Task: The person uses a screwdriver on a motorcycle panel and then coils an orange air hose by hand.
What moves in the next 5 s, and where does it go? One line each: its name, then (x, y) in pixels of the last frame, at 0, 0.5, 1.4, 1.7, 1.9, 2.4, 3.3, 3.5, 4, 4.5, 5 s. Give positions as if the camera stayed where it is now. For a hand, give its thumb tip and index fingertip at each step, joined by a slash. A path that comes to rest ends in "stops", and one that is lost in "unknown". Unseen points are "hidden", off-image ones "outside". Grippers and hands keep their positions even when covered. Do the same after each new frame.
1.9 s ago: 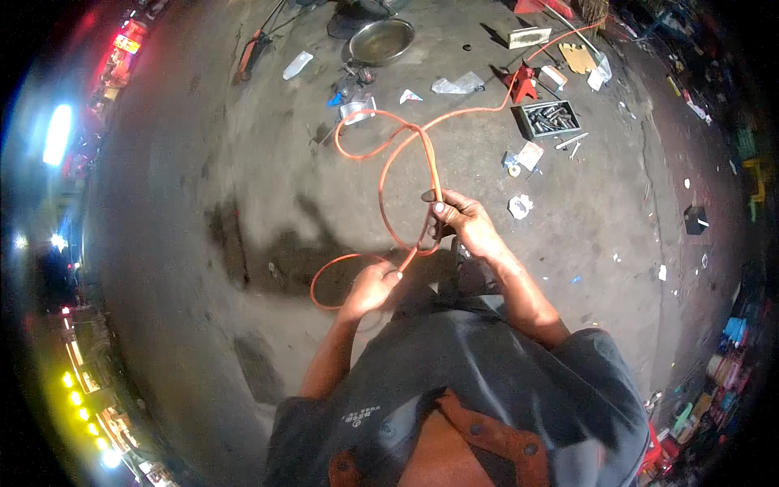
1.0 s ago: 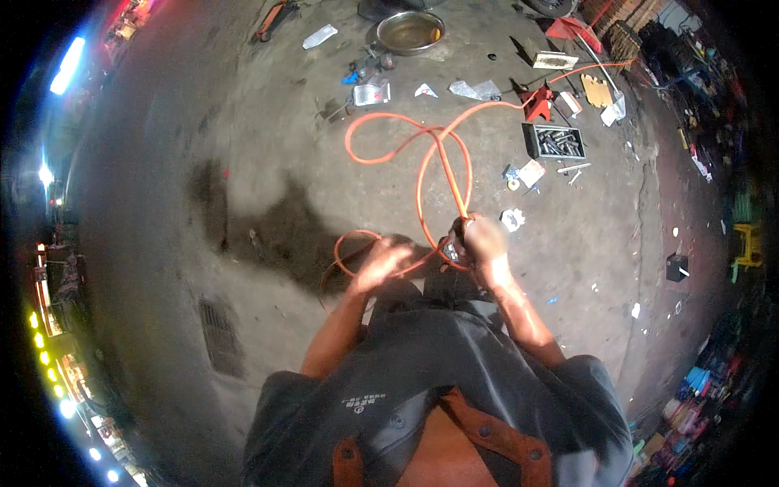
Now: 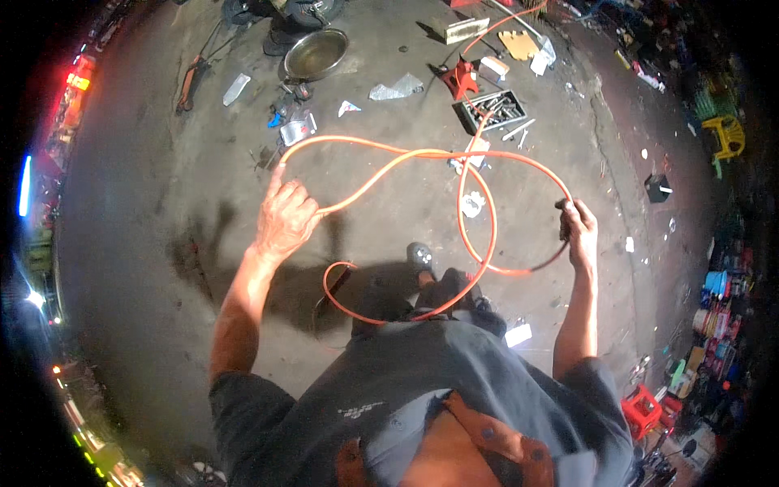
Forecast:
orange air hose: (426, 153) (410, 171) (315, 241) (384, 159) (386, 224) (425, 264) (330, 311) (315, 336) (224, 355) (273, 329) (305, 353)
left hand: (321, 210)/(311, 204) (267, 156)/(280, 172) (285, 174)/(297, 179) (358, 174)/(357, 148) (403, 206)/(410, 187) (339, 250)/(335, 257) (265, 403)/(270, 416) (238, 426)/(245, 436) (198, 428)/(212, 440) (137, 418)/(154, 427) (235, 395)/(235, 378)
right hand: (568, 200)/(559, 205) (522, 205)/(530, 203) (340, 277)/(345, 294) (405, 281)/(387, 296) (550, 337)/(484, 347) (604, 341)/(602, 330) (455, 267)/(456, 250) (430, 259)/(435, 250) (305, 335)/(300, 320) (282, 357)/(283, 349) (244, 402)/(247, 394)

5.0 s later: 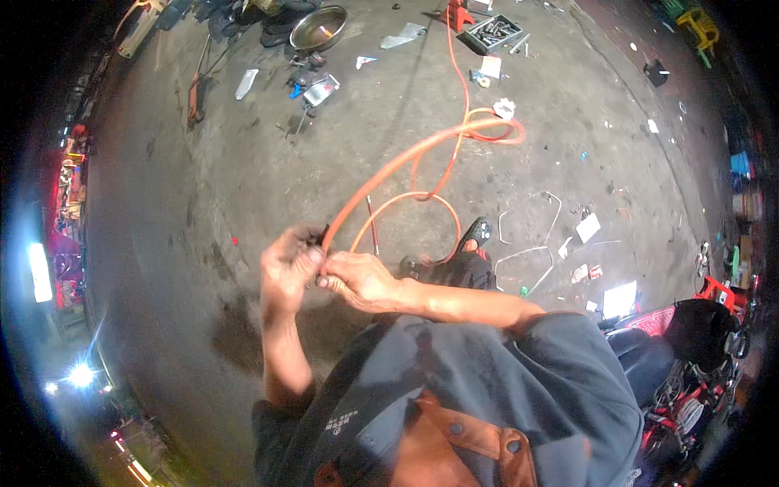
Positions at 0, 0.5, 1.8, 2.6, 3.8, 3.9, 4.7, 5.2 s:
orange air hose: (414, 151) (492, 140) (492, 187) (464, 158) (464, 82) (460, 79) (416, 259) (406, 301)
left hand: (318, 243)/(317, 226) (425, 180)/(411, 167) (496, 118)/(505, 124) (457, 58)/(474, 61) unknown
right hand: (327, 282)/(330, 274) (453, 299)/(436, 305) (464, 221)/(467, 200) (447, 209)/(445, 185) (422, 139)/(409, 133) (412, 139)/(398, 134) (452, 225)/(440, 219) (455, 298)/(448, 271)

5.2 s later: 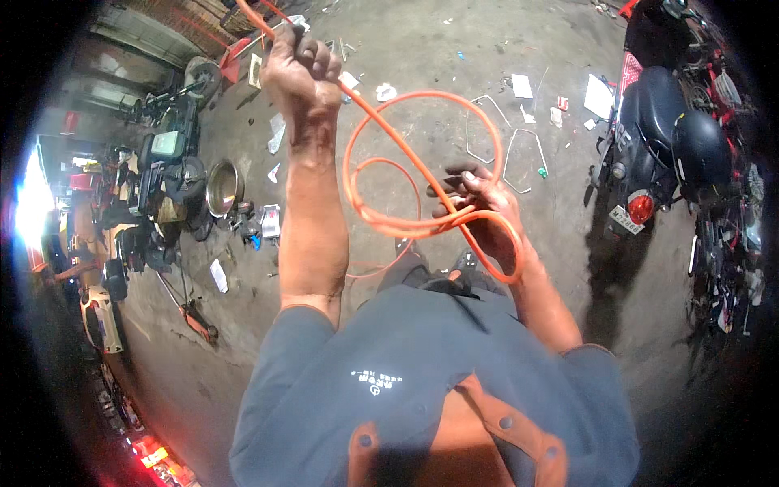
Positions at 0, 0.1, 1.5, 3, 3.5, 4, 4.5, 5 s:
orange air hose: (444, 205) (431, 221) (437, 151) (361, 204) (375, 187) (373, 161) (355, 150) (340, 143)
left hand: (287, 24)/(302, 29) (292, 40)/(309, 44) (364, 245)/(368, 234) (393, 236)/(395, 219) (358, 235)/(360, 229) (399, 191)/(396, 182) (366, 224)/(359, 219) (353, 172)/(341, 156)
right hand: (471, 170)/(450, 170) (456, 184)/(430, 186) (484, 124)/(446, 127) (396, 203)/(396, 202) outside (385, 55)/(383, 78) outside (366, 16)/(349, 39)

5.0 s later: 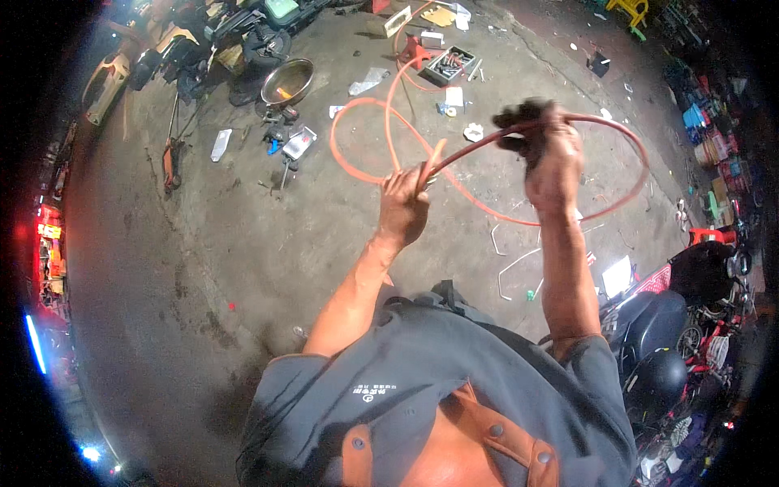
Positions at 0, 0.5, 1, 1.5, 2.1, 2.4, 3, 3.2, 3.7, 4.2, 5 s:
orange air hose: (438, 164) (396, 178) (348, 125) (372, 172) (431, 131) (444, 139) (501, 168) (510, 198) (461, 307) (413, 315) (469, 310)
left hand: (420, 188)/(423, 168) (350, 237)/(353, 235) (337, 248)/(335, 245) (314, 232)/(305, 217) (525, 233)/(527, 153) (558, 174)/(585, 204) (563, 266)/(560, 272) (581, 362)/(576, 371) outside (603, 372)/(607, 390) (450, 258)/(455, 265)
right hand: (557, 105)/(527, 104) (701, 80)/(678, 60) (700, 193)/(696, 183) (630, 264)/(625, 268) (667, 451)/(669, 452) outside outside (482, 475)/(484, 474) (528, 460)/(539, 454) (541, 476)/(545, 473) outside

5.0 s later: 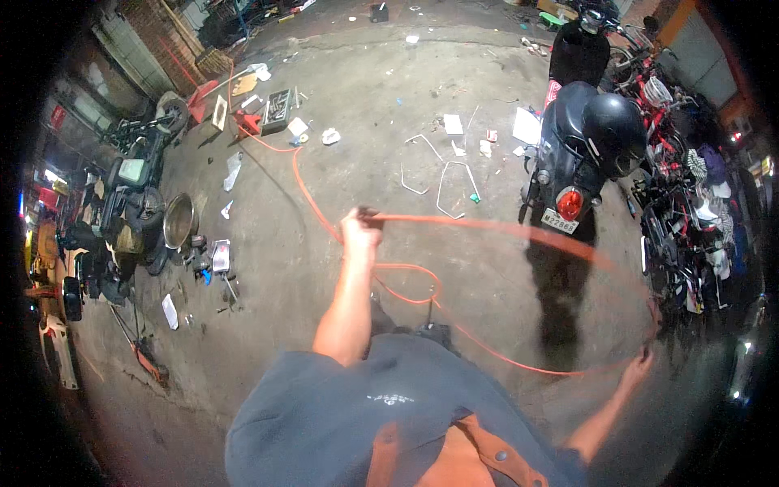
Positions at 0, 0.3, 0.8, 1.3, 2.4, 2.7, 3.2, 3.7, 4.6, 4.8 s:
orange air hose: (408, 218) (416, 183) (406, 236) (473, 296) (460, 148) (358, 211) (373, 220) (303, 218) (304, 211) (272, 243)
left hand: (364, 202)/(371, 202) (459, 184)/(467, 195) (375, 193)/(371, 187) (333, 165)/(363, 156) (338, 169)/(349, 181) (308, 171)/(322, 179) (270, 123)/(284, 143) (176, 160)/(186, 173) (172, 149)/(177, 169) (133, 186)/(140, 202)
right hand: (643, 347)/(648, 344) (546, 269)/(567, 242) (556, 242)/(571, 235) (584, 221)/(598, 232) (361, 157)/(356, 153) (394, 124)/(387, 132) (320, 216)/(319, 208) (358, 169)/(328, 133) (376, 188)/(375, 169) (396, 221)/(397, 210)

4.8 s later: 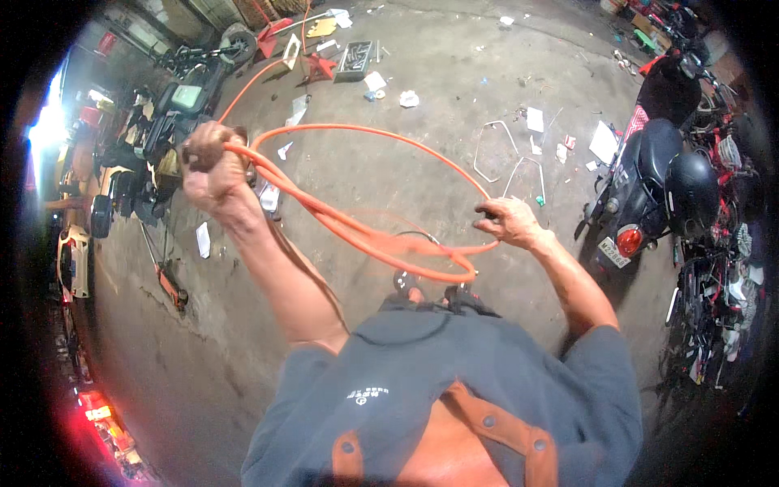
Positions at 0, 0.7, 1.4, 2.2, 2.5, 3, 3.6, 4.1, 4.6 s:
orange air hose: (353, 228) (369, 235) (390, 191) (392, 159) (394, 169) (391, 158) (403, 176) (381, 175) (393, 240)
left hand: (186, 139)/(195, 158) (260, 109)/(267, 139) (426, 223)/(426, 196) (428, 205)/(417, 186) (435, 199)/(433, 211) (424, 172)/(423, 188) (434, 220)/(437, 230) (417, 199)/(424, 214) (364, 212)/(366, 217)
right hand: (480, 222)/(482, 209) (500, 228)/(512, 211) (566, 63)/(571, 55) (633, 31)/(620, 31) (583, 39)/(596, 31) (445, 219)/(459, 192) outside/(479, 7) (624, 53)/(596, 20) (661, 33)/(659, 35)

